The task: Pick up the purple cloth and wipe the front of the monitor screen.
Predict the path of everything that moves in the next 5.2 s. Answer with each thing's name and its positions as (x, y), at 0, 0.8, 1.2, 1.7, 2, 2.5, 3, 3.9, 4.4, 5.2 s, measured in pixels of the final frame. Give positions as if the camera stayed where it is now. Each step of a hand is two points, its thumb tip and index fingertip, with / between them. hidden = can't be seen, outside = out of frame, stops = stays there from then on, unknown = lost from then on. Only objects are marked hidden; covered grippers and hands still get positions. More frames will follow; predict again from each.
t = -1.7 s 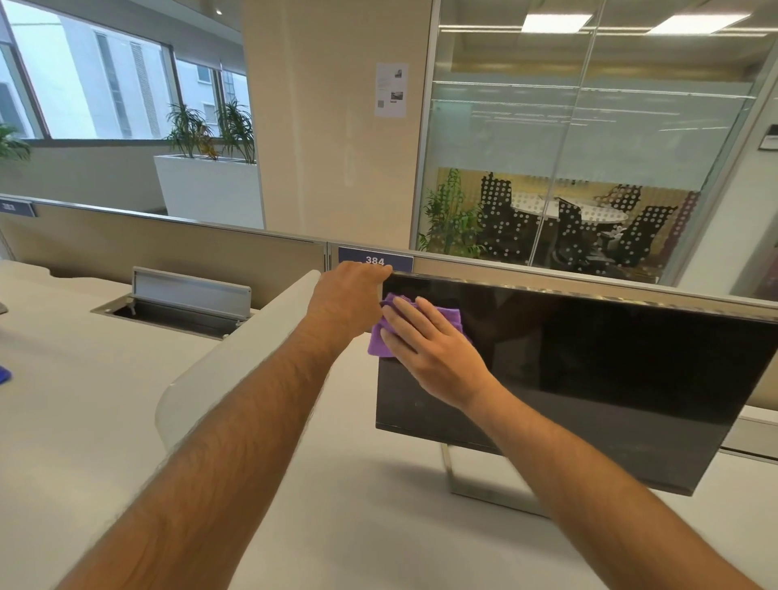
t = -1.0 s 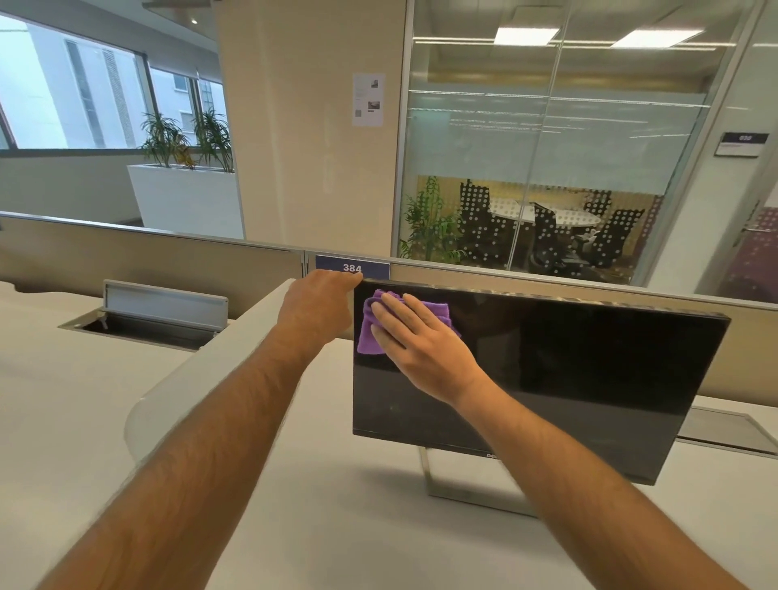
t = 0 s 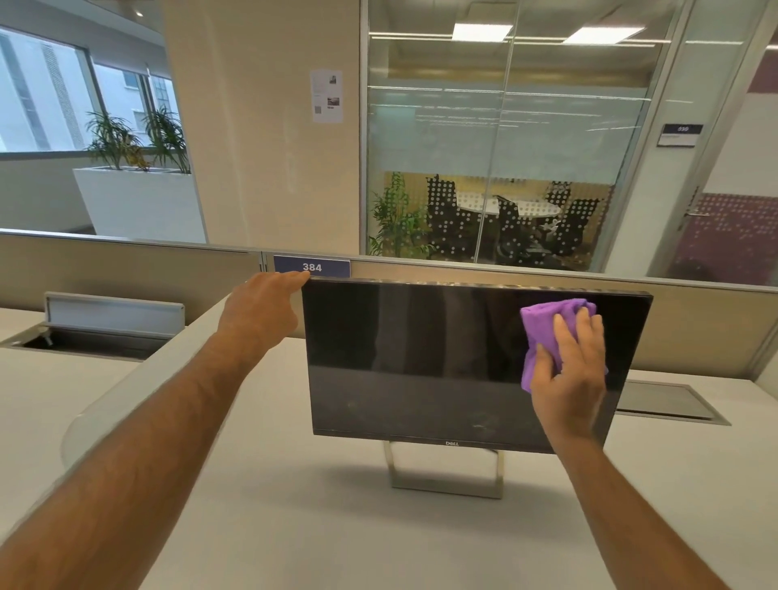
purple cloth: (554, 336) (496, 322) (551, 326) (440, 363) (362, 362) (334, 390) (333, 408) (366, 403) (384, 407) (421, 398)
left hand: (284, 303)/(302, 264) (286, 306)/(302, 265) (287, 308)/(301, 266) (288, 306)/(302, 268) (288, 309)/(301, 268) (293, 310)/(303, 268) (296, 311)/(303, 269) stops
right hand: (532, 350)/(556, 316) (494, 352)/(499, 307) (546, 342)/(564, 301) (440, 395)/(428, 357) (372, 401)/(346, 371) (355, 416)/(321, 396) (353, 425)/(317, 407) (392, 438)/(354, 412) (411, 432)/(376, 407) (447, 442)/(413, 414)

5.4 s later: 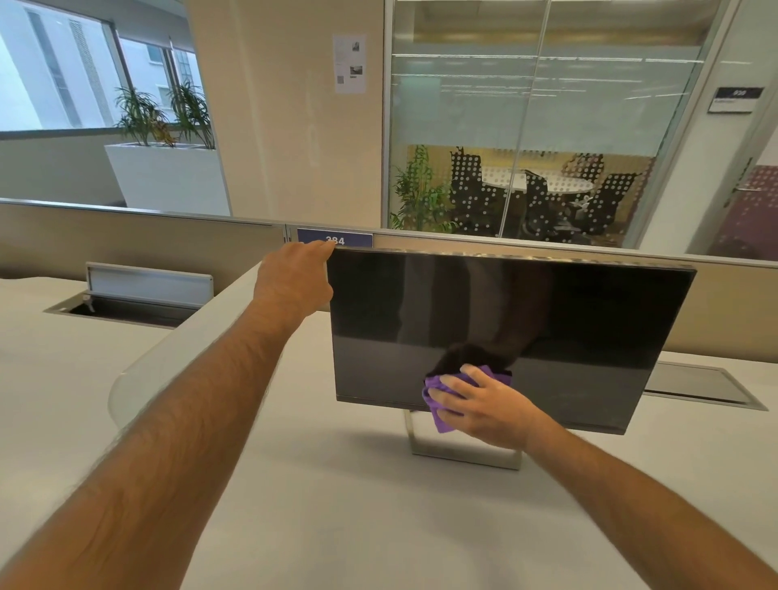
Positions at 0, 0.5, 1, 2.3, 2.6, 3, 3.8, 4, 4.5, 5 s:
purple cloth: (455, 395) (484, 371) (510, 400) (572, 414) (585, 398) (605, 410) (635, 438) (626, 421) (550, 433) (583, 435)
right hand: (487, 427)/(449, 399) (504, 415)/(475, 383) (550, 443)/(506, 408) (609, 471)/(564, 425) (619, 457)/(579, 408) (643, 463)/(600, 411) (665, 509)/(626, 438) (649, 504)/(625, 438) (553, 502)/(552, 447) (600, 510)/(590, 445)

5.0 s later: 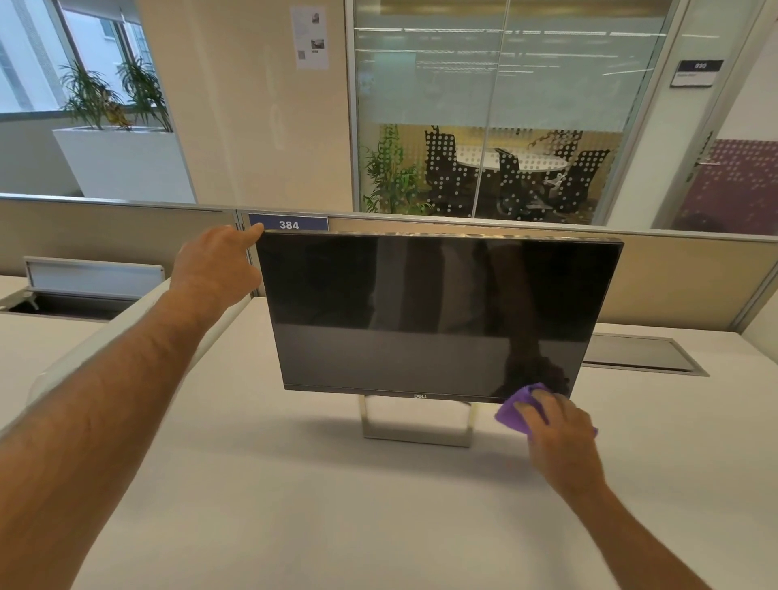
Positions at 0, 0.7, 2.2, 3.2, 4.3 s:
purple cloth: (528, 410) (554, 410) (473, 401) (406, 390) (332, 381)
right hand: (542, 480)/(534, 419) (596, 485)/(558, 423) (506, 454)/(472, 409) (440, 444)/(405, 406) (356, 418)/(327, 388)

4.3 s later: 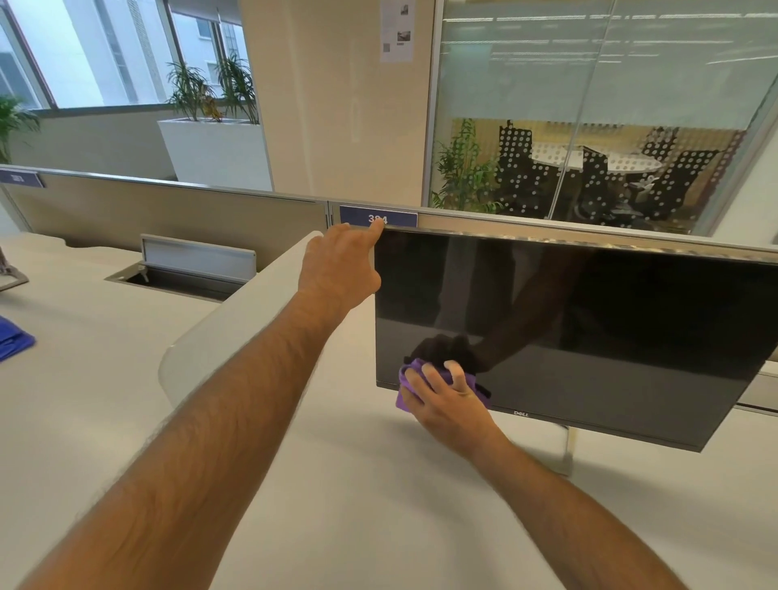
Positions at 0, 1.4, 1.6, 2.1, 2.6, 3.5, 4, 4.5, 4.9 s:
purple cloth: (428, 386) (434, 414) (461, 422) (554, 447) (665, 470) (649, 444) (673, 500) (717, 295) (758, 279)
left hand: (371, 268)/(375, 215) (372, 272)/(374, 219) (371, 271)/(375, 219) (369, 273)/(377, 221) (367, 274)/(379, 220) (366, 274)/(377, 220) (371, 275)/(378, 220) (380, 274)/(378, 225) (387, 263)/(374, 214)
right hand: (451, 428)/(423, 392) (420, 434)/(406, 398) (455, 447)/(436, 403) (547, 477)/(533, 418) (648, 503)/(644, 438) (669, 530)/(656, 454) (670, 552)/(685, 491) (726, 286)/(757, 248) (761, 245)/outside

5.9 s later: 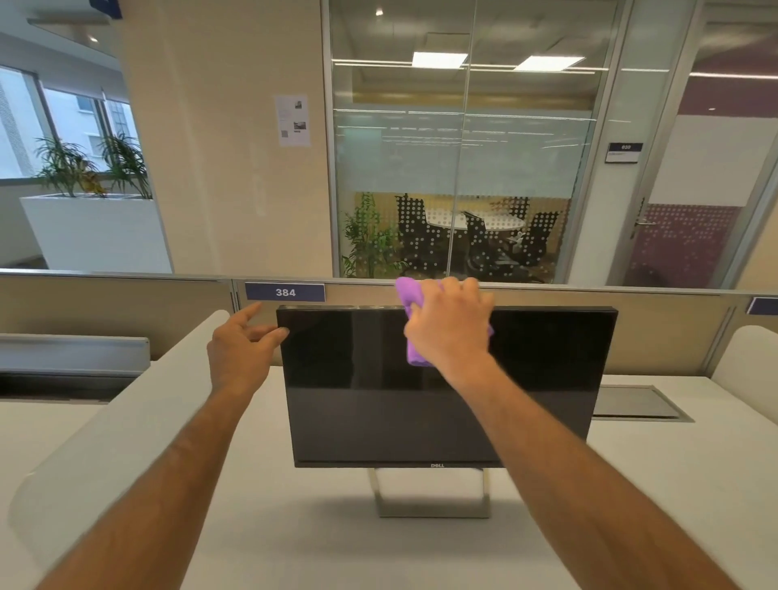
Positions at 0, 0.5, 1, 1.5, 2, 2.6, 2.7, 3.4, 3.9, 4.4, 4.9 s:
purple cloth: (422, 319) (357, 319) (269, 322) (302, 319) (347, 347) (367, 408) (375, 410) (393, 504) (380, 489) (390, 511) (454, 514)
left hand: (285, 327)/(256, 304) (283, 330)/(257, 306) (272, 341)/(247, 313) (210, 343)/(207, 310) (261, 310)/(281, 289) (280, 327)/(296, 307) (282, 327)/(296, 307) (291, 327)/(298, 309) stops
right hand: (412, 308)/(421, 299) (353, 303)/(364, 296) (259, 324)/(263, 297) (298, 315)/(302, 286) (349, 369)/(339, 332) (388, 440)/(357, 411) (392, 449)/(361, 417) (375, 541)/(384, 502) (374, 484)/(366, 494) (378, 530)/(369, 498) (461, 580)/(444, 525)

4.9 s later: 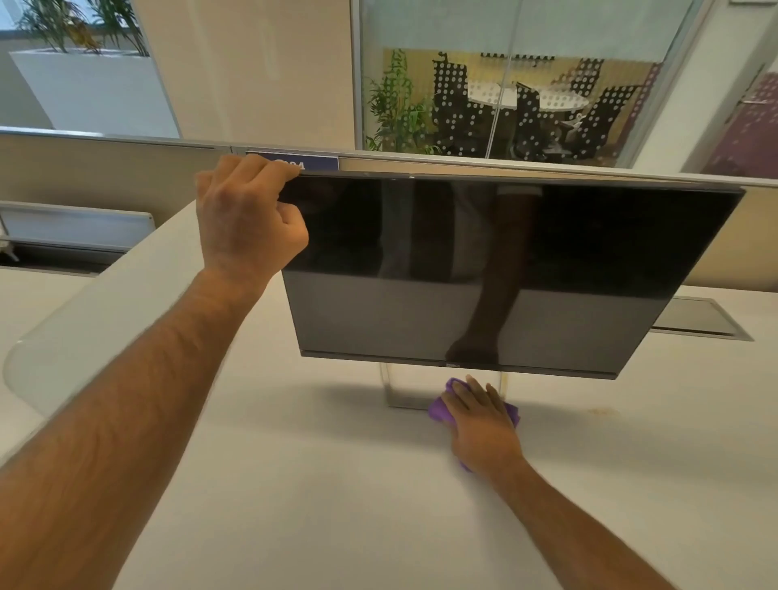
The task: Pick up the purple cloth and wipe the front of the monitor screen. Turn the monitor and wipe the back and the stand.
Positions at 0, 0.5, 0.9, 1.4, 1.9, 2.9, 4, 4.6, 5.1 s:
purple cloth: (464, 410) (504, 417) (512, 396) (507, 391) (520, 420) (393, 418) outside outside outside
black Dell monitor with silver stand: (484, 277) (484, 277) (484, 277) (484, 277) (484, 277) (484, 277) (475, 283) (494, 295) (536, 349)
left hand: (282, 193)/(288, 166) (282, 193)/(286, 165) (281, 194)/(287, 166) (282, 192)/(288, 165) (282, 192)/(288, 163) (282, 191)/(288, 161) (387, 229)/(383, 171) (422, 214)/(401, 175) (476, 165)/(438, 177)
right hand: (464, 466)/(452, 418) (490, 431)/(495, 400) (502, 385)/(509, 381) (499, 375)/(513, 379) (510, 421)/(522, 395) (380, 415)/(378, 389) (762, 196)/(756, 175) outside outside

